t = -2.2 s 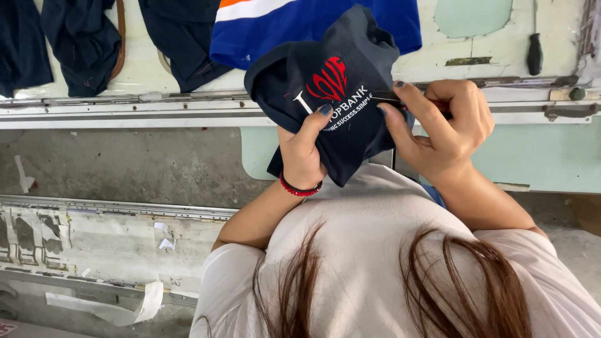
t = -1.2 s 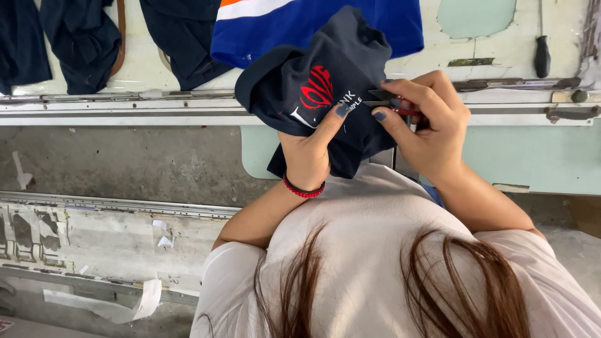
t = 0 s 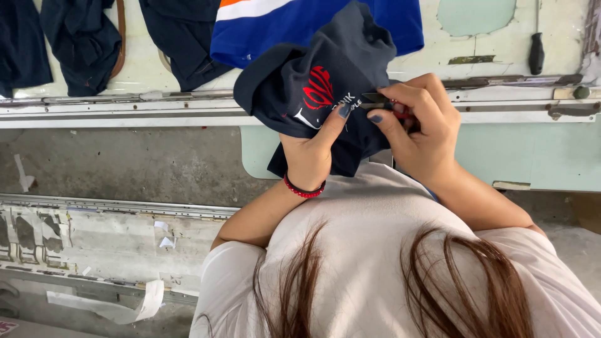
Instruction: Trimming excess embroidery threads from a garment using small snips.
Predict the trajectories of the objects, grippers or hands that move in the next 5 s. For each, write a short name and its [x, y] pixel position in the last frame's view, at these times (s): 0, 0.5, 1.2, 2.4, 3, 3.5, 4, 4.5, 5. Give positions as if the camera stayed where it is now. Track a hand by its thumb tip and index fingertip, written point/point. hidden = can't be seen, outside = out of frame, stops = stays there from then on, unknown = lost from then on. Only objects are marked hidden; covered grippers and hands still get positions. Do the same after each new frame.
thread snips with red and patterned brown handle: [391, 105] [389, 109] [390, 108] [392, 109] [405, 105] [394, 105] [394, 106] [393, 106] [388, 104]
left hand: [346, 110]/[327, 80] [353, 112]/[338, 84] [354, 111]/[340, 87] [361, 115]/[346, 90] [360, 113]/[343, 84] [357, 109]/[343, 83] stops
right hand: [374, 106]/[383, 87] [376, 109]/[385, 92] [383, 113]/[391, 95] [380, 110]/[389, 99] [391, 112]/[407, 92] [378, 102]/[397, 88] [378, 102]/[395, 91] [378, 102]/[395, 91] [378, 104]/[390, 93]

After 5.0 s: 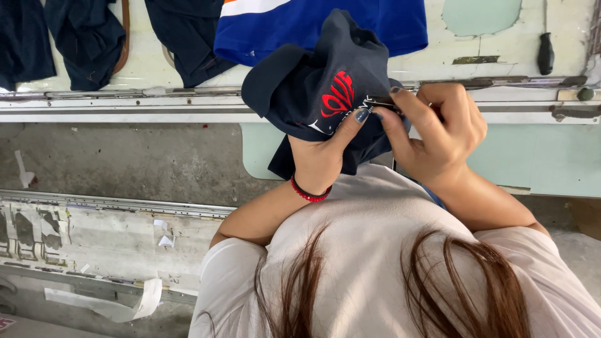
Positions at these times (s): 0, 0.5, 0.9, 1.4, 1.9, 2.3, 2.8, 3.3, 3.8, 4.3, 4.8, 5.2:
right hand: [384, 105]/[396, 94] [380, 109]/[387, 89] [382, 104]/[398, 82] [381, 102]/[399, 83] [378, 101]/[396, 84] [377, 106]/[387, 88] [382, 102]/[396, 86] [383, 103]/[393, 87] [380, 100]/[394, 81] [381, 102]/[393, 85] [381, 103]/[386, 92] [381, 106]/[384, 95]

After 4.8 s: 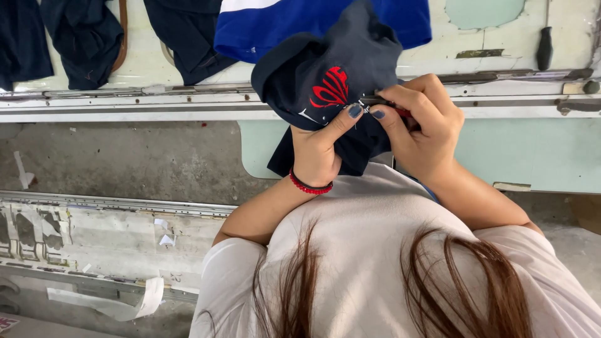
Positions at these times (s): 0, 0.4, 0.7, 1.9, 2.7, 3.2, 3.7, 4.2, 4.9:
navy shirt with red and white embroidered logo: [329, 89] [329, 90] [329, 91] [350, 86] [360, 93] [347, 74] [340, 85] [343, 89] [340, 91]
thread snips with red and patterned brown handle: [391, 106] [380, 102] [378, 102] [450, 55] [482, 47] [380, 115] [387, 138] [415, 230] [441, 237]
left hand: [358, 109]/[339, 78] [359, 109]/[342, 79] [364, 109]/[346, 79] [323, 75]/[330, 55] [310, 74]/[362, 57] [291, 59]/[349, 50] [339, 108]/[330, 76] [325, 119]/[329, 81] [334, 117]/[332, 77]
right hand: [378, 101]/[383, 90] [378, 103]/[380, 93] [382, 109]/[384, 93] [465, 37]/[456, 19] [411, 88]/[389, 72] [364, 138]/[335, 126] [365, 130]/[358, 104] outside/[498, 281] [521, 310]/[527, 279]

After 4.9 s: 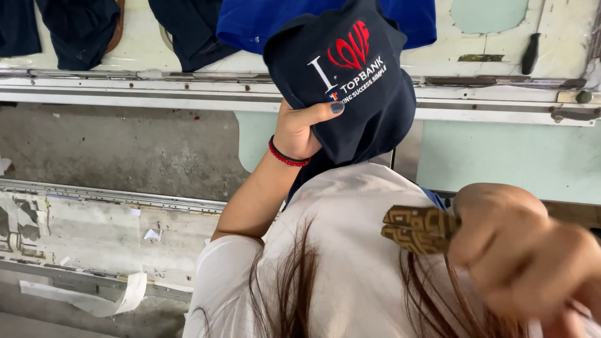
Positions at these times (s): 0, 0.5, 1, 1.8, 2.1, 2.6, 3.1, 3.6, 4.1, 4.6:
navy shirt with red and white embroidered logo: [347, 83] [328, 83] stops
thread snips with red and patterned brown handle: [441, 233] [386, 109] [385, 113] [382, 105] [373, 102] [376, 107] [376, 107] [373, 104] [375, 106] [379, 105]
left hand: [340, 109]/[340, 68] [350, 107]/[341, 74] [352, 111]/[343, 79] [358, 100]/[350, 72] [357, 105]/[346, 74] [356, 104]/[346, 76] [357, 104]/[349, 78] [358, 104]/[348, 75] [359, 102]/[352, 80] [360, 100]/[353, 77]
right hand: [520, 304]/[524, 275] [379, 110]/[383, 80] [376, 110]/[381, 86] [375, 104]/[382, 75] [376, 108]/[371, 85] [377, 112]/[373, 88] [374, 110]/[373, 85] stops

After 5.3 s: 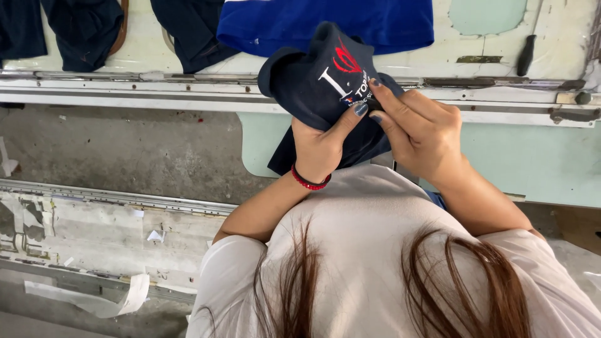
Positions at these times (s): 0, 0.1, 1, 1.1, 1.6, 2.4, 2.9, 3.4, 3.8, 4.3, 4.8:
thread snips with red and patterned brown handle: [377, 104] [377, 105] [376, 102] [380, 109] [383, 105] [390, 102] [392, 101] [396, 107] [390, 110] [384, 110] [394, 114]
left hand: [362, 104]/[355, 83] [363, 106]/[357, 85] [362, 102]/[354, 83] [362, 103]/[354, 83] [360, 104]/[352, 81] [348, 98]/[334, 69] [352, 100]/[344, 76] [349, 100]/[342, 77] [366, 104]/[353, 73] stops
right hand: [379, 109]/[376, 86] [381, 110]/[376, 86] [379, 108]/[377, 83] [378, 110]/[377, 84] [382, 109]/[380, 85] [390, 105]/[388, 91] [389, 101]/[387, 89] [379, 106]/[384, 86] [373, 108]/[379, 89] [377, 112]/[377, 98] [377, 111]/[387, 91]

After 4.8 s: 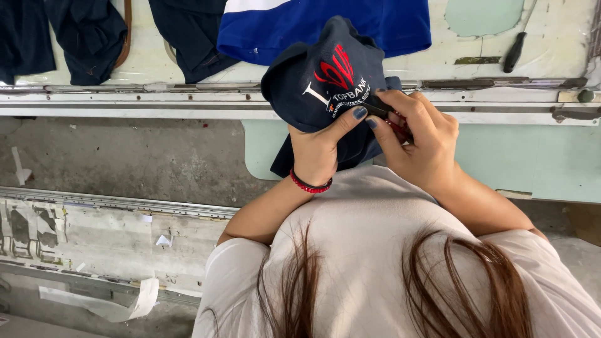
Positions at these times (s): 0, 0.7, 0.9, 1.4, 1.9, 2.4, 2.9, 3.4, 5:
navy shirt with red and white embroidered logo: [330, 88] [334, 90] [333, 90] [329, 92] [329, 92] [328, 91] [334, 92] [333, 93] [369, 114]
thread snips with red and patterned brown handle: [389, 116] [389, 116] [390, 114] [391, 117] [390, 117] [391, 112] [394, 113] [378, 111] [448, 104]
left hand: [365, 107]/[349, 80] [366, 109]/[349, 80] [363, 106]/[343, 76] [361, 108]/[337, 76] [360, 106]/[338, 75] [361, 107]/[339, 76] [364, 109]/[346, 78] [364, 107]/[346, 78] outside
right hand: [373, 114]/[381, 94] [371, 115]/[380, 93] [370, 113]/[379, 90] [378, 112]/[382, 95] [377, 111]/[381, 96] [374, 111]/[380, 92] [378, 113]/[381, 94] [379, 113]/[376, 102] [448, 92]/[442, 91]

